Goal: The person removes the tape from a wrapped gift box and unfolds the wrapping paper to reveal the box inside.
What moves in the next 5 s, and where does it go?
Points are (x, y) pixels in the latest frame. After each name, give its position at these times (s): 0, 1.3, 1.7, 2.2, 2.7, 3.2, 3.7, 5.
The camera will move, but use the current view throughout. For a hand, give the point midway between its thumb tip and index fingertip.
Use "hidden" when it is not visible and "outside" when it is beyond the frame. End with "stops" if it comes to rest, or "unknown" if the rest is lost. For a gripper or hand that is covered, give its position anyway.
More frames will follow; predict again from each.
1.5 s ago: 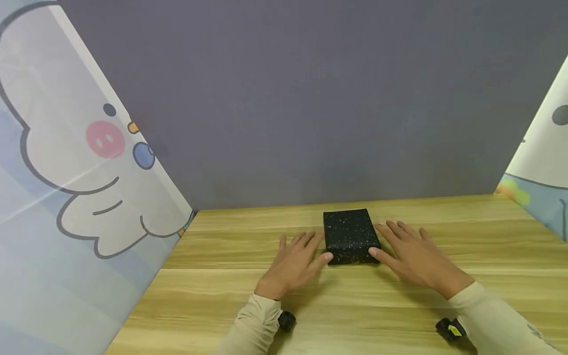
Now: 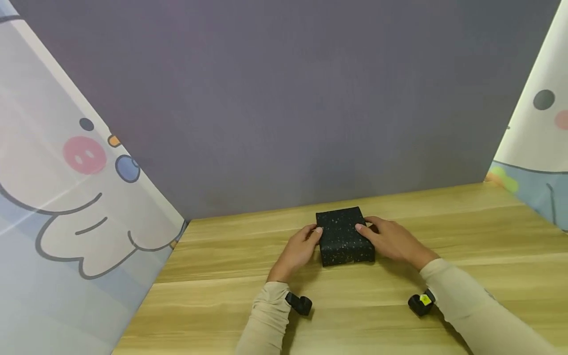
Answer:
gift box wrapped in black speckled paper: (344, 236) (345, 235) (345, 235) (345, 231) (343, 230) (343, 225) (338, 222) (342, 219)
left hand: (321, 229) (322, 230) (323, 231) (323, 229) (321, 230) (319, 225) (310, 215) (317, 214)
right hand: (364, 224) (365, 223) (367, 224) (366, 220) (366, 220) (368, 216) (366, 215) (372, 207)

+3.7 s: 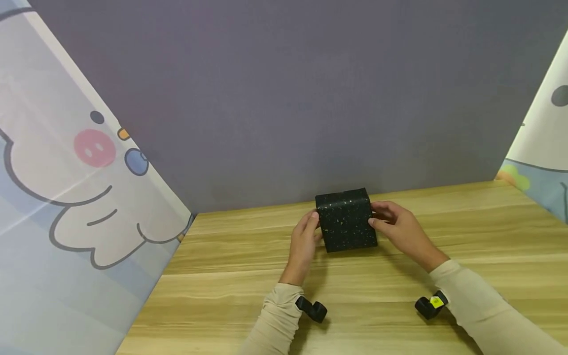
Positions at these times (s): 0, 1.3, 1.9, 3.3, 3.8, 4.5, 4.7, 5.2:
gift box wrapped in black speckled paper: (345, 220) (350, 217) (353, 220) (357, 227) (360, 231) stops
left hand: (317, 212) (325, 212) (333, 222) (337, 242) (336, 242) (337, 238) (337, 237) (340, 234)
right hand: (374, 213) (380, 205) (382, 205) (383, 213) (385, 214) (383, 217) (381, 219) (373, 223)

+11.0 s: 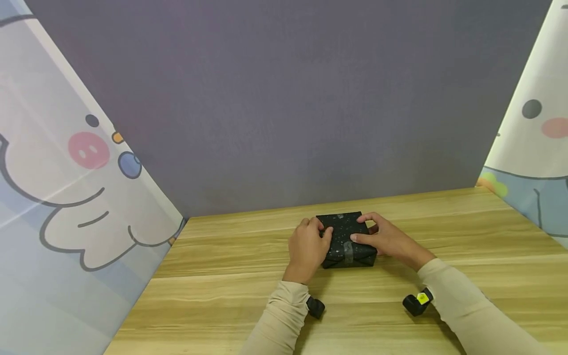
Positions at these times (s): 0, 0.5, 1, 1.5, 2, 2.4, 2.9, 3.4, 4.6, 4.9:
left hand: (329, 234) (329, 234) (328, 235) (329, 236) (326, 236) (323, 234) (317, 236) (316, 238) (311, 240) (313, 224)

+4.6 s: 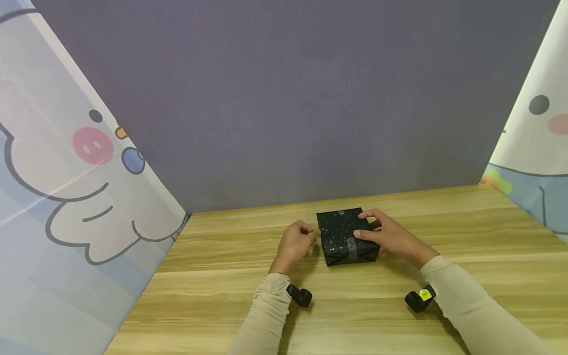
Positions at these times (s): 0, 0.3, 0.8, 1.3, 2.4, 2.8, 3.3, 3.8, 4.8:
left hand: (313, 236) (316, 220) (322, 231) (323, 231) (325, 235) (324, 235) (322, 235) (326, 235) (328, 234)
right hand: (359, 227) (356, 227) (367, 221) (366, 216) (355, 225) stops

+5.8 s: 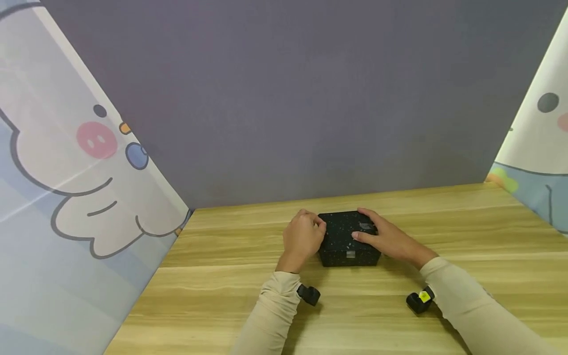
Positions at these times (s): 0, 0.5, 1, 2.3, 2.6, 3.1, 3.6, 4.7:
left hand: (326, 229) (318, 228) (313, 229) (309, 239) (308, 244) (303, 242) (297, 237) (330, 228)

